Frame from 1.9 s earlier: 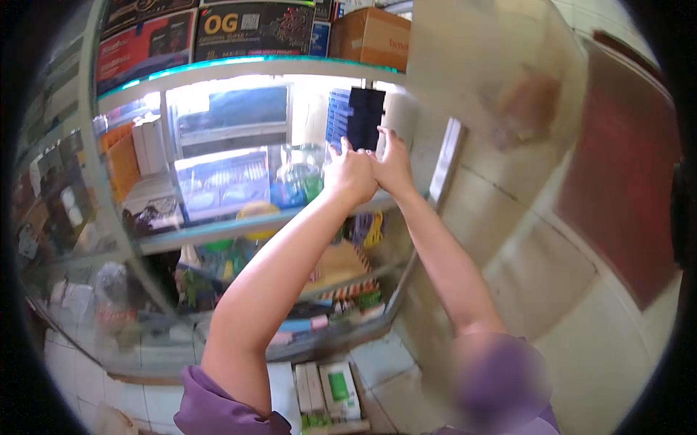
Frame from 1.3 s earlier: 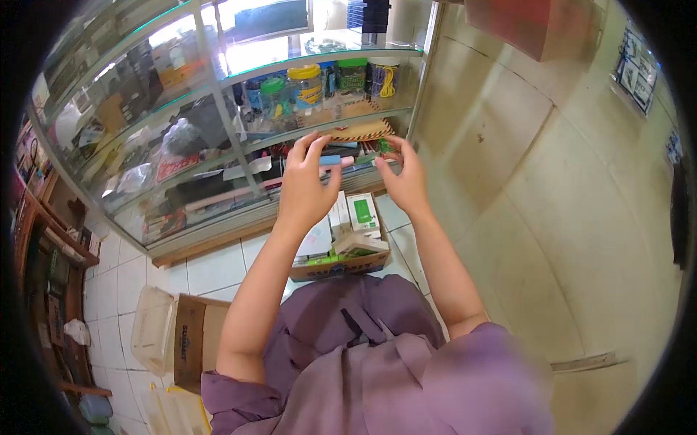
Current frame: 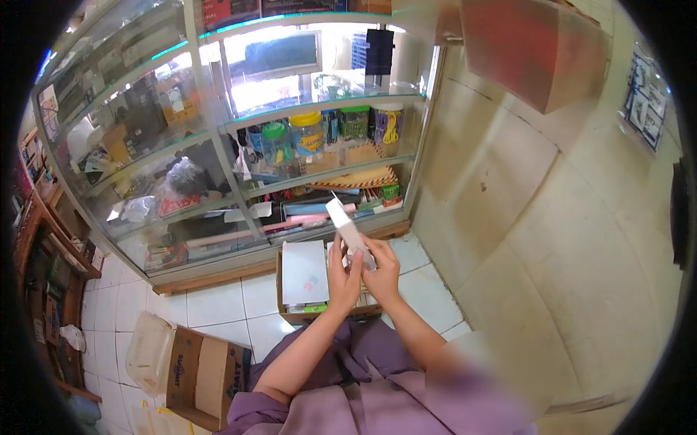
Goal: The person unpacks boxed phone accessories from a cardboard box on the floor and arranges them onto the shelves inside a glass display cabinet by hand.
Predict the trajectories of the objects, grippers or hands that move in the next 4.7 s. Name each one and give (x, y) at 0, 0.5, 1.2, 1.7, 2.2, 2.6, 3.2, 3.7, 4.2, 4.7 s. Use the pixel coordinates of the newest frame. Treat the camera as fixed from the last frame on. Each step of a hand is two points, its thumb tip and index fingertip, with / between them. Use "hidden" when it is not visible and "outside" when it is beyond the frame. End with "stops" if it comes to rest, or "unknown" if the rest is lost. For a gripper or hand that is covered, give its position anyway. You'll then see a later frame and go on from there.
white and green accessory box: (348, 231) (338, 103) (342, 54) (338, 55) (347, 55) (348, 54) (354, 52) stops
pair of white and green accessory boxes: (337, 263) (337, 263) (337, 263) (337, 263) (337, 263) (337, 263) (337, 263) (337, 263) (338, 264) (346, 249)
left hand: (358, 253)/(344, 235) (334, 113)/(315, 103) (329, 71)/(321, 57) (339, 63)/(332, 51) (346, 79)/(344, 65) (344, 81)/(344, 76) (342, 122)/(332, 110) (341, 253)/(334, 236) (339, 281)/(330, 278) (340, 257)/(328, 241)
right hand: (356, 259)/(364, 237) (337, 148)/(356, 103) (342, 75)/(348, 66) (337, 59)/(346, 52) (349, 69)/(348, 63) (349, 72)/(346, 57) (356, 117)/(353, 102) (369, 238)/(369, 223) (347, 287)/(352, 272) (348, 257)/(351, 247)

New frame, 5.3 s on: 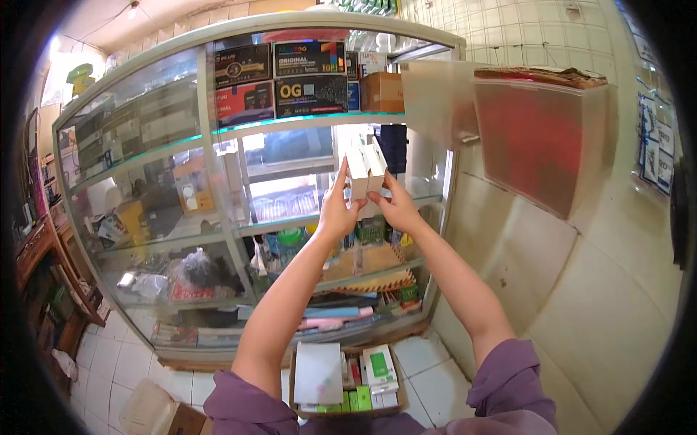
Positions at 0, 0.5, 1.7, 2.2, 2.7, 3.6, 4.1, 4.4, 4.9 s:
pair of white and green accessory boxes: (366, 169) (359, 162) (356, 153) stops
pair of white and green accessory boxes: (379, 365) (379, 365) (379, 365) (379, 365) (379, 365) (379, 365) (379, 365) (378, 366) (385, 349)
left hand: (364, 202)/(344, 156) (352, 186)/(342, 152) (350, 173)/(346, 165) (355, 181)/(352, 167) (361, 189)/(359, 177) (355, 345)/(348, 335) (375, 387)/(370, 374) (374, 391)/(373, 370) (375, 366)/(369, 352)
right hand: (369, 195)/(375, 165) (362, 176)/(366, 159) (362, 175)/(365, 171) (363, 177)/(366, 168) (368, 187)/(362, 180) (378, 326)/(378, 306) (387, 387)/(384, 389) (384, 383)/(383, 382) (382, 358)/(393, 349)

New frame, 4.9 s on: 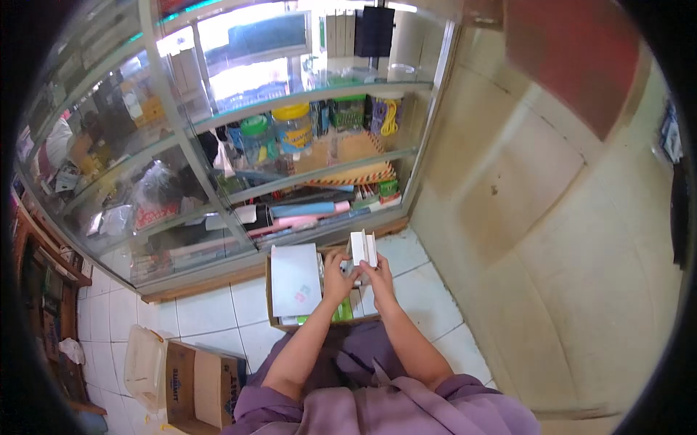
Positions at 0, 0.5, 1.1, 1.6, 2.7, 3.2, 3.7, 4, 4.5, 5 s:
pair of white and green accessory boxes: (364, 250) (357, 109) (325, 52) (319, 45) (317, 39) stops
left hand: (355, 271)/(348, 256) (341, 153)/(333, 119) (315, 64)/(307, 40) (309, 60)/(310, 41) (313, 52)/(300, 48) (318, 54)/(308, 48) (321, 57)/(309, 49) (318, 63)/(315, 53) (306, 99)/(300, 91) (298, 278)/(285, 256)
right hand: (363, 263)/(373, 251) (356, 157)/(378, 114) (331, 63)/(337, 36) (321, 55)/(326, 57) (323, 50)/(329, 49) (324, 59)/(326, 57) (322, 60)/(324, 52) (323, 61)/(323, 55) (346, 90)/(343, 81) (330, 249)/(327, 230)

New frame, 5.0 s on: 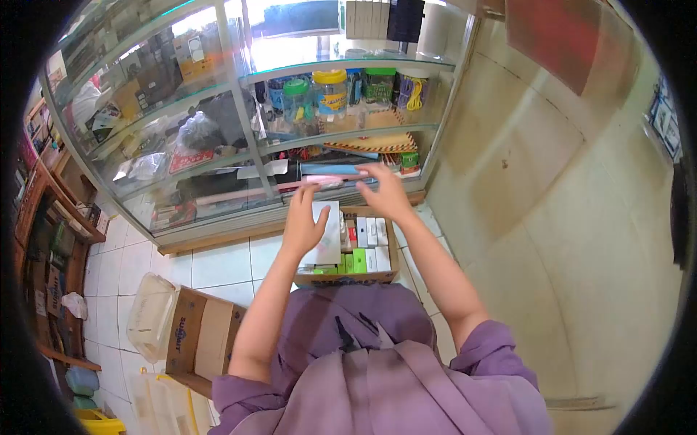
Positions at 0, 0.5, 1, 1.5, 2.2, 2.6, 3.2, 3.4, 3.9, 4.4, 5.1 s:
flat white packet with logo: (323, 236) (318, 235) (322, 232) (358, 166) (399, 65) (409, 53) stops
left hand: (327, 210)/(319, 189) (302, 252)/(287, 247) (308, 252)/(297, 242) (334, 185)/(324, 172) (377, 57)/(358, 44) (398, 62)/(388, 55) (400, 50)/(385, 55) (400, 51)/(383, 53) (376, 105)/(380, 83) (313, 230)/(309, 214) (351, 267)/(347, 250)
right hand: (359, 184)/(359, 169) (341, 247)/(346, 242) (340, 231)/(339, 231) (389, 173)/(389, 166) (421, 68)/(423, 69) (428, 59)/(437, 60) (413, 56)/(421, 55) (415, 57)/(420, 56) (425, 108)/(430, 97) (378, 216)/(382, 205) (356, 264)/(365, 248)

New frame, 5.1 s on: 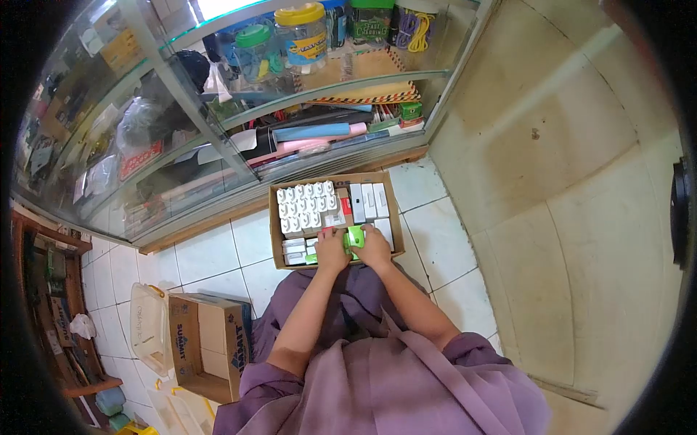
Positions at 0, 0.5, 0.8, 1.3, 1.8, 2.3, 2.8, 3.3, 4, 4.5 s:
pair of lime green boxes: (353, 238) (351, 240) (351, 242) (358, 233) (374, 116) outside outside stops
left hand: (349, 253)/(343, 233) (343, 249)/(344, 234) (343, 256)/(345, 231) (348, 257)/(347, 226) (373, 171)/(326, 114) outside outside outside outside (318, 160)/(296, 108)
right hand: (354, 248)/(364, 227) (350, 256)/(361, 224) (350, 254)/(362, 222) (356, 244)/(374, 220) (379, 172)/(396, 123) outside outside outside outside (381, 139)/(386, 92)

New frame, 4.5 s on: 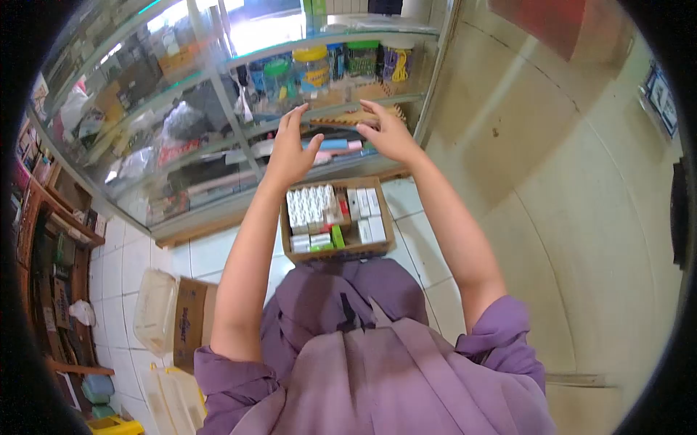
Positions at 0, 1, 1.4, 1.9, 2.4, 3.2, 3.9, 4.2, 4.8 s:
pair of lime green boxes: (332, 240) (332, 237) (335, 235) (342, 224) (344, 168) outside (291, 6) (291, 2) outside
left hand: (319, 136)/(307, 106) (323, 252)/(319, 239) (317, 243)/(320, 224) (327, 232)/(325, 221) (337, 184)/(321, 179) (299, 21)/outside (284, 20)/(277, 7) (287, 24)/(284, 14) (296, 8)/(286, 8)
right hand: (359, 129)/(362, 102) (330, 242)/(341, 230) (337, 240)/(348, 226) (352, 222)/(361, 211) (351, 174)/(363, 169) (315, 31)/outside (305, 16)/outside (298, 21)/(296, 3) (303, 14)/(298, 7)

